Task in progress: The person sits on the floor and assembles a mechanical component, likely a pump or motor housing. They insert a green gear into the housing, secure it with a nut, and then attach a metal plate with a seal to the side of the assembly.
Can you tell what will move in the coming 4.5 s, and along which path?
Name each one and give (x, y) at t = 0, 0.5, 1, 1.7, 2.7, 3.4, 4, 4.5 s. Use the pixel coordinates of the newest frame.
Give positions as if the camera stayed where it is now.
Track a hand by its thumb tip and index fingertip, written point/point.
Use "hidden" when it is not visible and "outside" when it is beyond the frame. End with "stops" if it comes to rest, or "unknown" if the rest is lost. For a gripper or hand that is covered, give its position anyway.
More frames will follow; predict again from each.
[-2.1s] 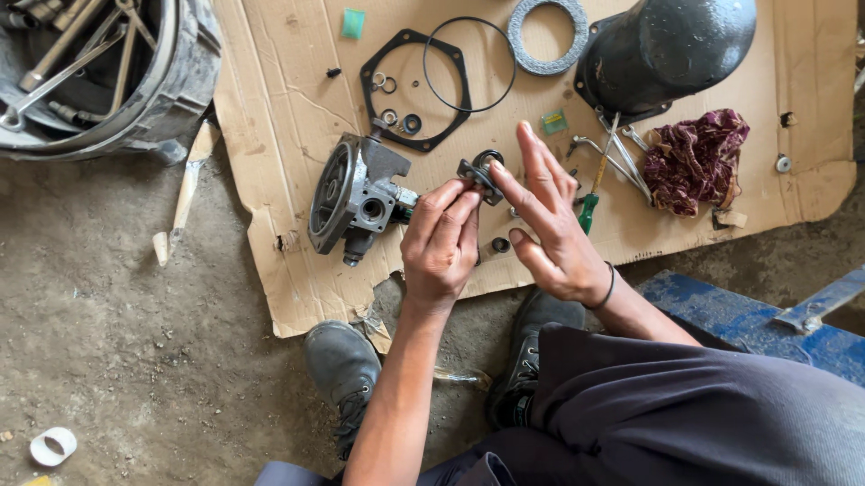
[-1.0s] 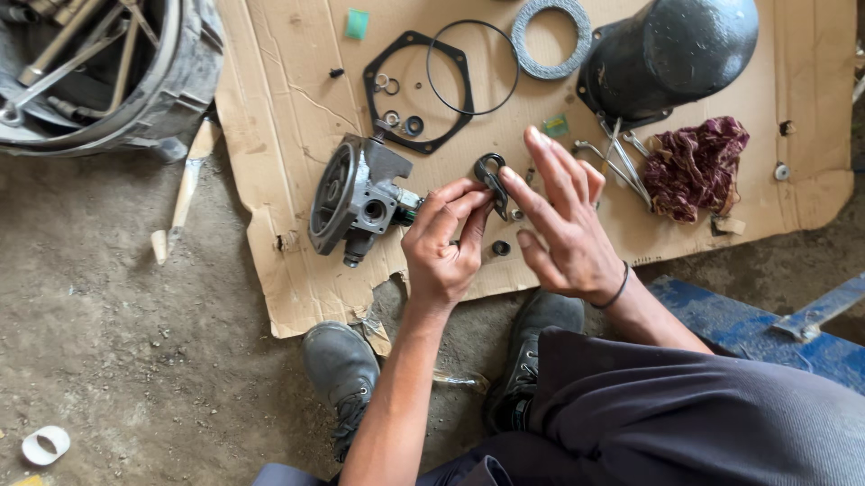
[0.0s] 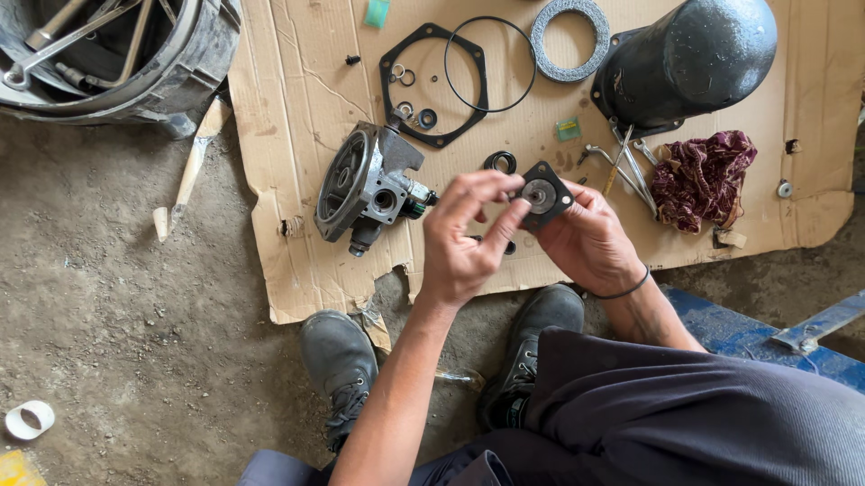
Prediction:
black square diaphragm with metal centre: (539, 196) (526, 202) (501, 185) (505, 190) (493, 194) (489, 188) stops
small green plastic grease packet: (568, 130) (568, 130) (568, 130) (568, 130) (568, 118) (555, 134) (537, 157) (541, 158)
left hand: (522, 207)/(517, 180) (502, 195)/(508, 197) (486, 185)/(490, 184) (483, 193)/(487, 192) (476, 193)/(477, 194) (473, 190)/(472, 191) stops
right hand: (567, 199)/(538, 184) (544, 190)/(522, 190) (500, 225)/(515, 173) (538, 188)/(536, 170) (563, 123)/(567, 103) (552, 144)/(570, 96) (536, 163)/(543, 146) (540, 160)/(546, 147)

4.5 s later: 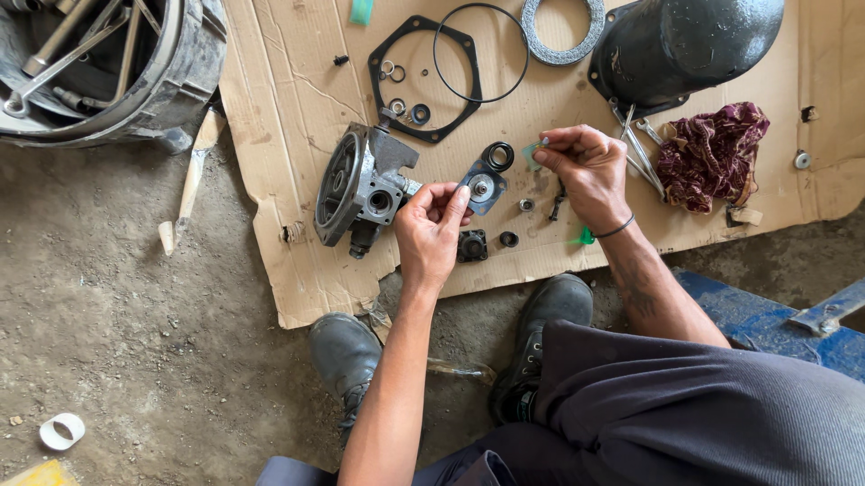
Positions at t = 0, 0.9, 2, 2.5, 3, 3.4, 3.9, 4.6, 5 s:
black square diaphragm with metal centre: (481, 188) (484, 185) (503, 188) (514, 179) (507, 202) (511, 209) (493, 196) (514, 230) (526, 229)
small green plastic grease packet: (535, 154) (553, 141) stops
left hand: (465, 191)/(466, 192) (466, 190)/(468, 191) (482, 191)/(482, 188) (501, 200)/(496, 189) (491, 201)/(491, 195) (497, 202)/(494, 197) (487, 196)/(484, 185) (498, 210)/(498, 201) (510, 217)/(515, 214)
right hand: (537, 155)/(543, 141) (575, 128)/(584, 98) (529, 198)/(526, 189) (526, 191)/(527, 187) (529, 193)/(538, 203) (510, 180)/(510, 190) (513, 187)/(507, 188) (519, 204)/(521, 201) (524, 186)/(528, 204)

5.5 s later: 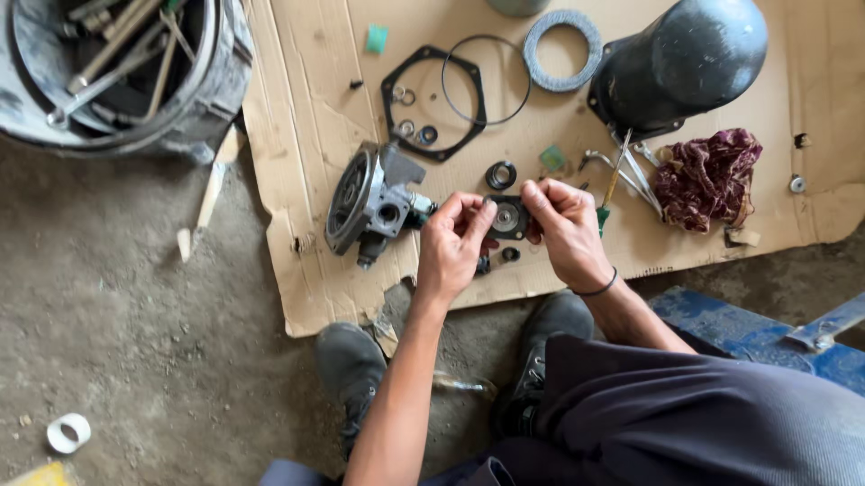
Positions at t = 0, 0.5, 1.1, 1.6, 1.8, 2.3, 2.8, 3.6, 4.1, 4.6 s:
black square diaphragm with metal centre: (506, 216) (503, 215) (490, 223) (476, 238) (469, 254) (435, 251) (377, 228) (369, 227) stops
left hand: (490, 204)/(491, 211) (488, 213)/(485, 211) (493, 238)/(480, 219) (466, 224)/(464, 232) (464, 235)/(455, 242) (415, 250)/(416, 236) (315, 243)/(314, 235) (358, 235)/(318, 216) (358, 233)/(329, 222) (359, 233)/(331, 223)
right hand: (525, 189)/(521, 211) (519, 206)/(519, 209) (509, 219)/(506, 213) (494, 225)/(489, 218) (478, 232)/(477, 230) (452, 241)/(448, 235) (392, 221)/(390, 214) (381, 222)/(391, 199) stops

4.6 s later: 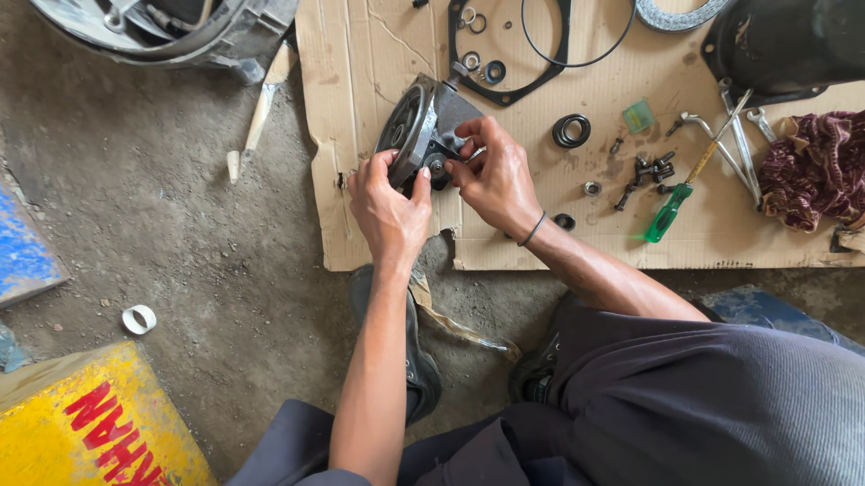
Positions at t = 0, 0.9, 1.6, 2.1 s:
right hand: (451, 168)/(463, 134) (453, 167)/(466, 128) (453, 166)/(469, 114) (452, 165)/(466, 113)

